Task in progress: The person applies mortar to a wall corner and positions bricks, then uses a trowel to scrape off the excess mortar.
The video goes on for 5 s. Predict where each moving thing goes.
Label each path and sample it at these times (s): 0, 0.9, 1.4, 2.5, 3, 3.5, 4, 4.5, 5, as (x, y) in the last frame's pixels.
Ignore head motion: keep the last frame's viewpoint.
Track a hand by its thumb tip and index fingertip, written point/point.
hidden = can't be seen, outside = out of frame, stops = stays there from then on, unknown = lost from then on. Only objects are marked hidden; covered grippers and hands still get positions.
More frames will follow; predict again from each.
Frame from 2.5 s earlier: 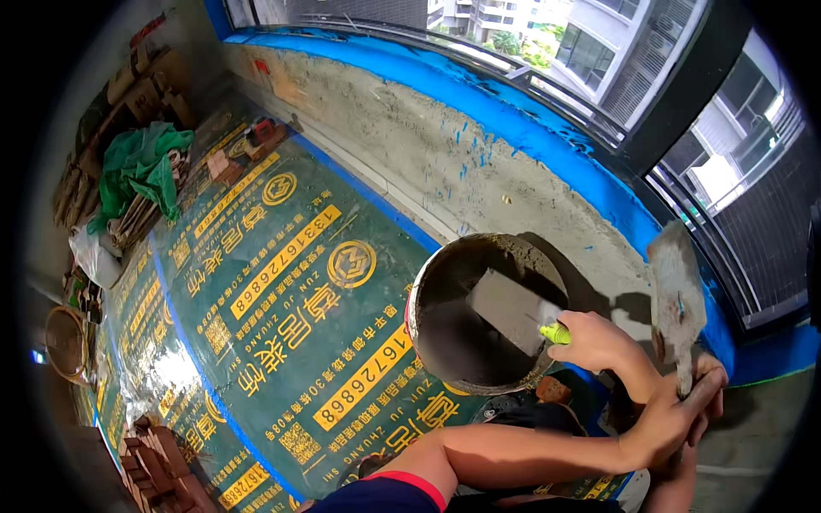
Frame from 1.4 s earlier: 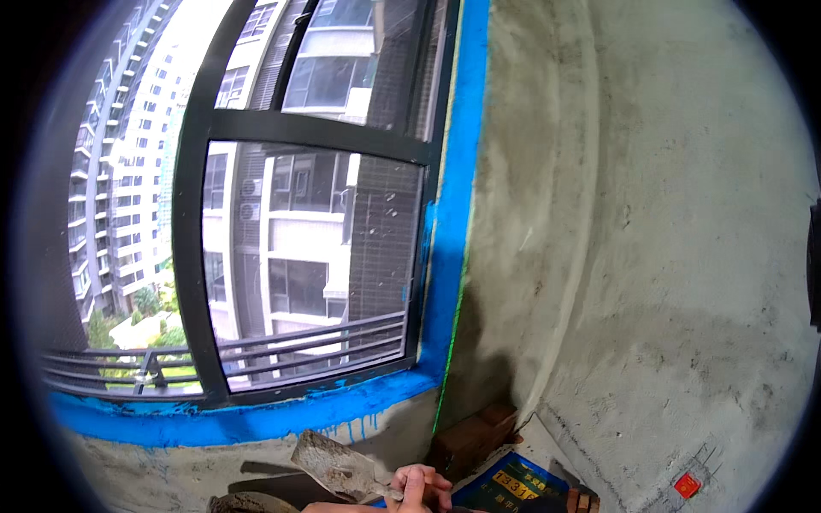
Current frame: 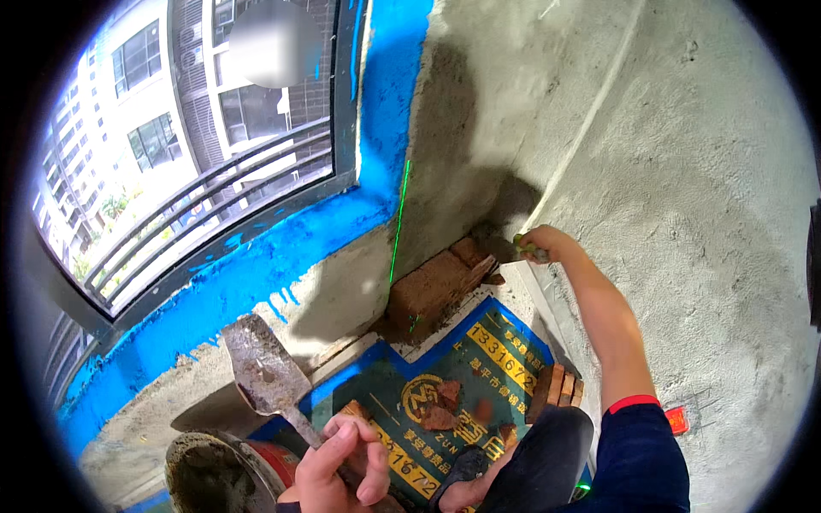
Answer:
trowel with green handle: (509, 246) (218, 472) (236, 512) (489, 269) (471, 282) (207, 488) (247, 512) (242, 494) (459, 330)
metal brick cleaver: (280, 391) (321, 452) (321, 409) (296, 433) (325, 423) (401, 456) (318, 445) (451, 429) (533, 441)
left hand: (340, 423)/(362, 433) outside (400, 505)/outside (384, 475)/(395, 474) (399, 471)/(415, 471) outside/(470, 505) (365, 509)/(367, 472) (473, 503)/(464, 445) (542, 506)/(546, 498)
right hand: (519, 243)/(521, 245) (250, 475)/(248, 469) (262, 507)/(255, 497) (511, 267)/(514, 271) (510, 277)/(513, 282) (245, 475)/(238, 468) (269, 497)/(264, 485) (293, 482)/(291, 471) (486, 365)/(486, 364)

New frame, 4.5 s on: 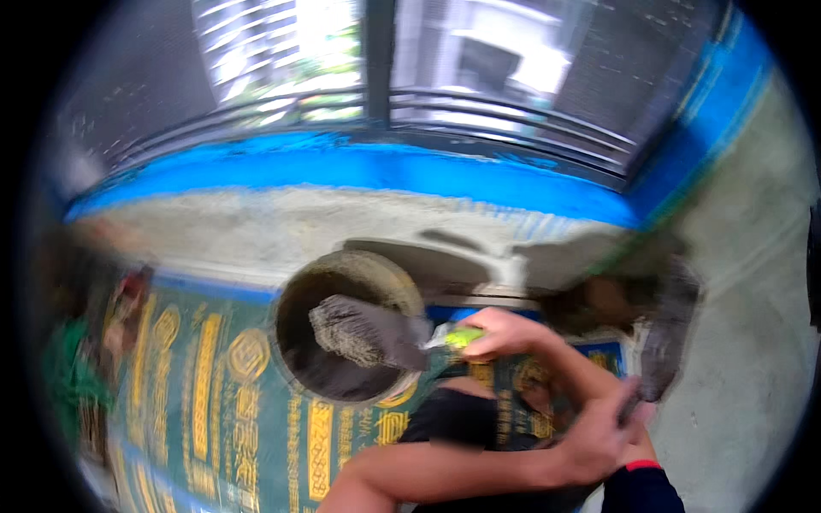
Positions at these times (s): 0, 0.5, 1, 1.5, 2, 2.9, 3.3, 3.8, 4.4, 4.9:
trowel with green handle: (391, 336) (623, 338) (662, 311) (650, 310) (660, 306) (655, 348) (622, 343) (640, 318) (581, 328) (600, 317)
metal brick cleaver: (661, 359) (670, 407) (660, 393) (619, 357) (618, 350) (629, 350) (628, 345) (623, 342) (617, 326) (624, 322)
left hand: (649, 412)/(641, 386) (650, 458)/(647, 459) (652, 437)/(646, 442) (628, 404)/(620, 421) (629, 391)/(619, 414) (635, 399)/(626, 413) (633, 392)/(625, 407) (633, 391)/(624, 402) (621, 376)/(617, 391) (627, 371)/(625, 385)
right hand: (470, 354)/(460, 347) (624, 373)/(619, 375) (649, 338)/(654, 335) (657, 341)/(663, 336) (671, 318)/(666, 326) (629, 376)/(631, 373) (591, 350)/(604, 354) (613, 346)/(628, 345) (559, 330)/(558, 333) (574, 316)/(572, 322)

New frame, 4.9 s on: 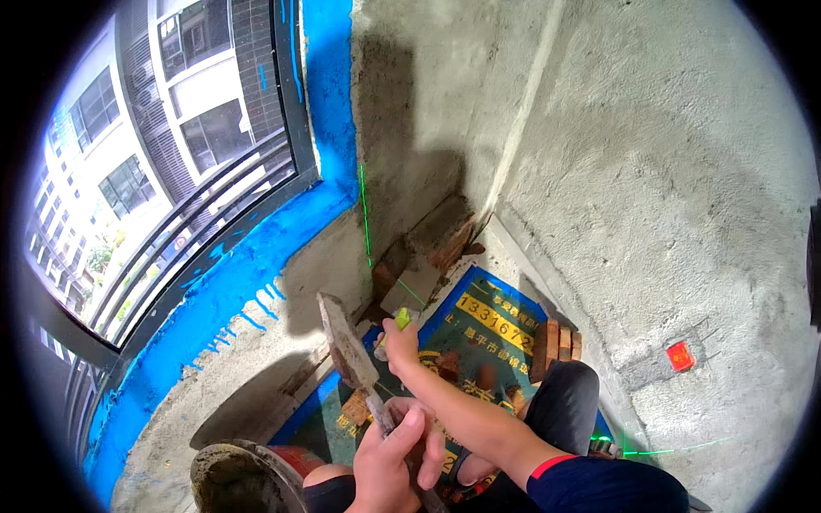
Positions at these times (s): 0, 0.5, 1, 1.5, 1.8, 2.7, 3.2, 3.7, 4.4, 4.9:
trowel with green handle: (410, 292) (449, 252) (424, 263) (436, 244) (429, 259) (460, 214) (414, 272) (434, 256) (476, 245) (446, 276)
metal brick cleaver: (357, 366) (360, 366) (356, 362) (336, 371) (342, 369) (344, 358) (358, 363) (335, 368) (331, 348) (334, 345)
left hand: (410, 407)/(426, 415) (409, 408)/(425, 424) (413, 407)/(426, 412) (390, 410)/(406, 418) (395, 408)/(408, 426) (392, 395)/(408, 405) (410, 405)/(424, 417) (384, 406)/(403, 413) (378, 385)/(395, 396) (379, 385)/(395, 390)
right hand: (385, 318)/(392, 321) (430, 292)/(444, 282) (454, 260)/(452, 266) (462, 246)/(464, 247) (466, 259)/(468, 252) (487, 215)/(493, 225) (439, 266)/(446, 267) (467, 254)/(470, 259) (458, 291)/(455, 285) (431, 327)/(447, 309)

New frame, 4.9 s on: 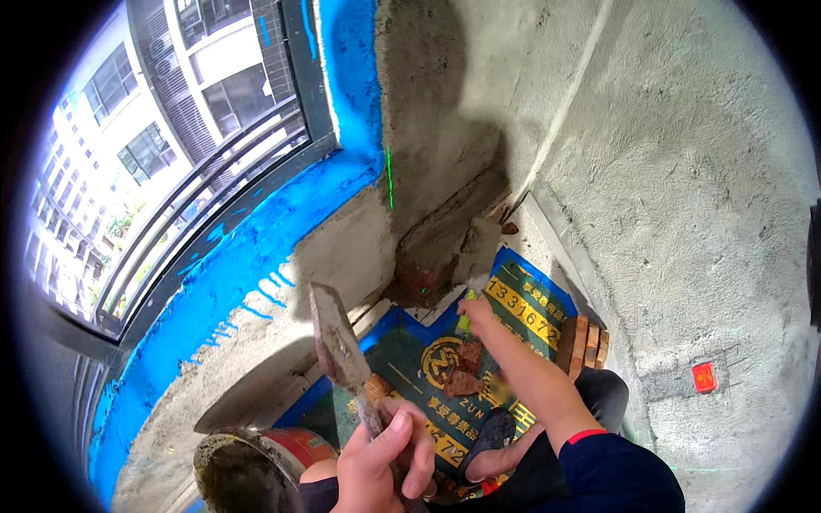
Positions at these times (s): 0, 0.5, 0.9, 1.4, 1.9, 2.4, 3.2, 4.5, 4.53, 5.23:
trowel with green handle: (477, 259) (431, 298) (441, 296) (416, 291) (210, 502) outside hidden hidden hidden hidden
metal brick cleaver: (346, 362) (305, 389) (316, 387) (526, 401) (614, 489) (361, 438) (497, 395) (608, 338) (616, 339) (732, 381)
red brick with dark band: (602, 349) (602, 349) (602, 349) (602, 349) (602, 349) (602, 349) (602, 349) (592, 358) (598, 360) (617, 329)
left hand: (397, 413)/(415, 418) (368, 430)/(392, 433) (370, 431)/(394, 436) (539, 474)/(546, 458) outside (436, 472)/(477, 453) (511, 420)/(500, 410) (571, 379)/(586, 375) (575, 388)/(588, 383) (619, 268)/(635, 289)
right hand: (456, 311)/(473, 292) (415, 338)/(428, 325) (408, 335)/(412, 327) (449, 349)/(449, 328) (304, 468)/(287, 457) (520, 435)/(496, 434) (505, 457)/(492, 450) (614, 397)/(613, 403) (615, 399)/(614, 401) (679, 436)/(680, 438)

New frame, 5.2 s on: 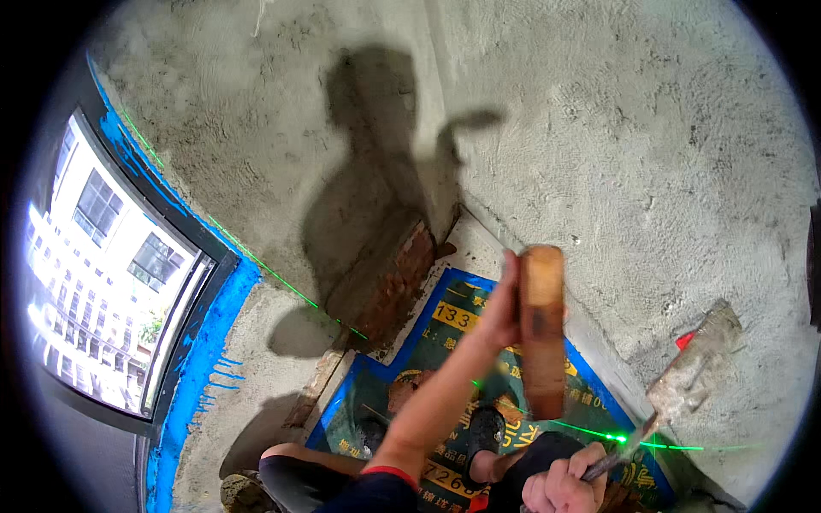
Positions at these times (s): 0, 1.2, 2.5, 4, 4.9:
metal brick cleaver: (676, 391) (523, 364) (446, 255) (538, 375) (577, 380)
red brick with dark band: (543, 331) (392, 232) stops
red brick: (537, 341) (537, 341) (537, 341) (537, 341) (517, 352)
left hand: (512, 268)/(552, 280) (404, 244)/(388, 218) (384, 261)/(378, 242) (372, 256)/(370, 236) (519, 361)/(505, 349)
right hand: (563, 481)/(572, 481) (484, 459)/(488, 456) (456, 315)/(454, 307) (533, 403)/(543, 406) (560, 416)/(562, 418)

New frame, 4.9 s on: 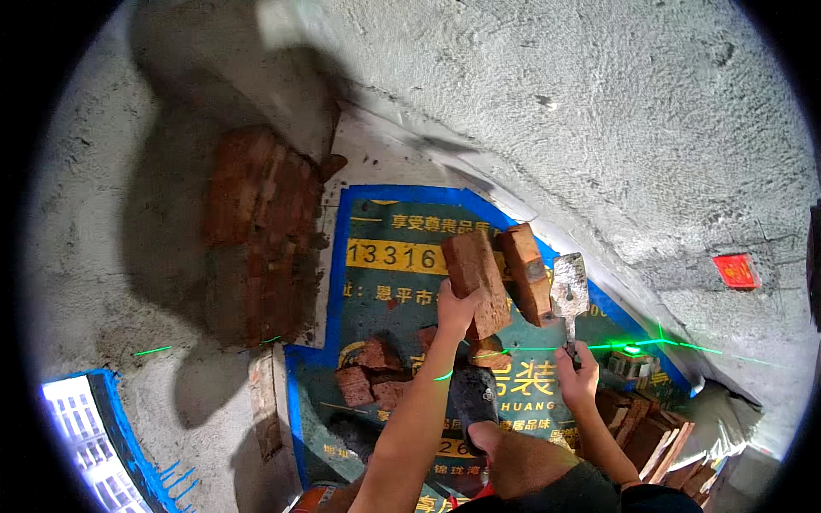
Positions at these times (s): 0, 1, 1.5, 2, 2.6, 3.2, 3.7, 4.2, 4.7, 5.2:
metal brick cleaver: (570, 301) (502, 336) (495, 344) (464, 328) (437, 343) (487, 350) (467, 342) (476, 353) stops
red brick: (476, 282) (239, 350) (221, 306) (374, 411) (390, 412) (393, 425) (361, 445) (288, 430) (218, 290) (218, 308)
left hand: (482, 290)/(456, 274) (260, 358)/(214, 312) (237, 311)/(197, 270) (385, 400)/(374, 360) (404, 399)/(393, 364) (411, 412)/(393, 376) (377, 451)/(352, 387) (299, 419)/(273, 367) (244, 293)/(196, 263) (239, 313)/(193, 278)
right hand: (560, 355)/(563, 355) (510, 387)/(515, 392) (506, 389)/(513, 394) (502, 378)/(501, 377) (498, 382)/(502, 380) (492, 391)/(500, 391) (502, 379)/(507, 394) (504, 394)/(509, 409) (505, 392)/(513, 409) (510, 392)/(516, 413)

